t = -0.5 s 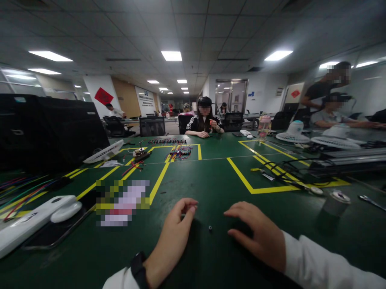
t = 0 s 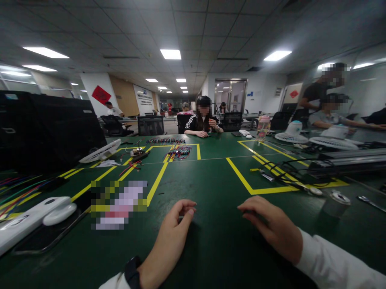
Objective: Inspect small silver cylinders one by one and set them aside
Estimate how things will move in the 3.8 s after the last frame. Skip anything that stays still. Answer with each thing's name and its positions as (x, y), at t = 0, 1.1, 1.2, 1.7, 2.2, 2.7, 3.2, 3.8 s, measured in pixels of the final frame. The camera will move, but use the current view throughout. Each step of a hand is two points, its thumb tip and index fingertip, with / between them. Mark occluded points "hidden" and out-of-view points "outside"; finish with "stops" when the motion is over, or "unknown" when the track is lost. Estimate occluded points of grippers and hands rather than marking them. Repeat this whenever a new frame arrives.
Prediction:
silver metal cylinder: (336, 204) (336, 204) (336, 204) (336, 204) (334, 206) (215, 226) (214, 223) (229, 220)
left hand: (193, 208)/(196, 205) (152, 217)/(152, 211) (152, 216)/(152, 211) (152, 216)/(153, 212) (153, 215)/(155, 212) (156, 216)/(158, 213) (217, 218)/(219, 218) (207, 234)/(214, 212)

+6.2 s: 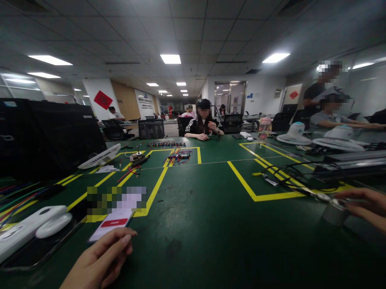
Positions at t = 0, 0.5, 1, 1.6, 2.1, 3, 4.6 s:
silver metal cylinder: hidden (298, 210) (212, 240) (216, 240) (227, 233) (325, 209) (324, 209)
left hand: (134, 235)/(134, 233) (138, 234)/(139, 234) (148, 239)/(151, 239) (216, 232)/(219, 233) (212, 248)/(217, 245) (148, 231)/(153, 227) (148, 230)/(151, 224)

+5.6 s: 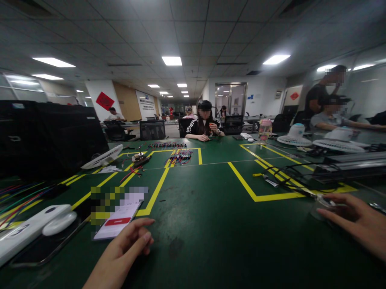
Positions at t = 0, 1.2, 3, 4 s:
silver metal cylinder: (321, 209) (218, 236) (332, 213) (331, 210)
tiny metal gear: hidden (217, 231) (210, 245) hidden
left hand: (153, 228)/(156, 221) (219, 234)/(223, 231) (131, 238)/(133, 236) (131, 239)/(133, 236)
right hand: (322, 211)/(325, 198) (220, 256)/(212, 231) (317, 216)/(325, 195) (225, 243)/(218, 244)

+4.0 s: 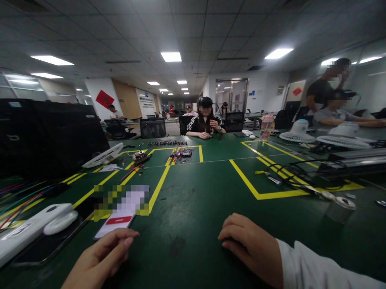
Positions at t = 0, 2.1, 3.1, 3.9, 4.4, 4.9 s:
silver metal cylinder: (341, 210) hidden (224, 229) (227, 230) (288, 209) (355, 212)
tiny metal gear: hidden hidden (223, 221) (216, 237) stops
left hand: (132, 237)/(135, 234) (138, 233)/(141, 231) (214, 224)/(215, 217) (214, 241)/(220, 237) (158, 229)/(160, 225) (131, 234)/(131, 242)

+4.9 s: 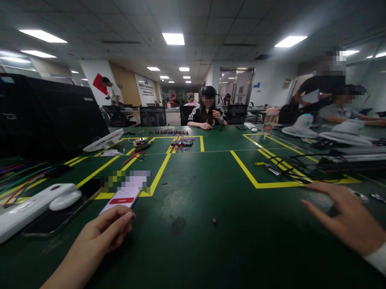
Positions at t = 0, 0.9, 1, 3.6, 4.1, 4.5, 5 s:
silver metal cylinder: (350, 202) (350, 202) (350, 202) (337, 197) (270, 200) (223, 213) (225, 211)
tiny metal gear: (215, 221) hidden hidden hidden hidden (220, 205) (221, 206)
left hand: (135, 212)/(134, 220) (136, 214)/(136, 221) (135, 214)/(135, 221) (134, 214)/(134, 218) (137, 214)/(137, 222) (141, 218)/(141, 224) (222, 208)/(223, 204)
right hand: (308, 206)/(308, 188) (229, 231)/(222, 235) (232, 227)/(223, 228) (334, 197)/(348, 190) (272, 209)/(274, 193) (221, 227)/(221, 201) (220, 227)/(219, 204)

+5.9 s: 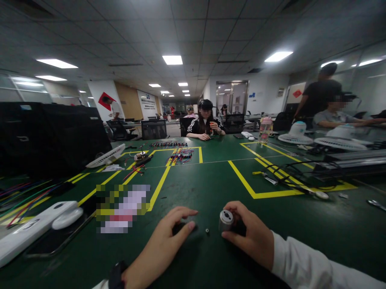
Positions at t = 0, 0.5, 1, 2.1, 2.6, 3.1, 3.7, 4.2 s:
silver metal cylinder: (226, 222) (313, 204) (340, 211) (340, 211) (340, 211) (314, 202) (212, 222) (215, 221)
tiny metal gear: (207, 231) (207, 231) (207, 231) hidden hidden hidden (213, 216) (214, 216)
left hand: (193, 222)/(199, 214) (133, 234)/(134, 239) (141, 233)/(143, 241) (142, 234)/(142, 245) (140, 235)/(142, 245) (144, 234)/(144, 245) (154, 236)/(155, 245) (214, 215)/(217, 214)
right hand: (228, 235)/(225, 214) (308, 208)/(314, 196) (280, 224)/(275, 208) unknown

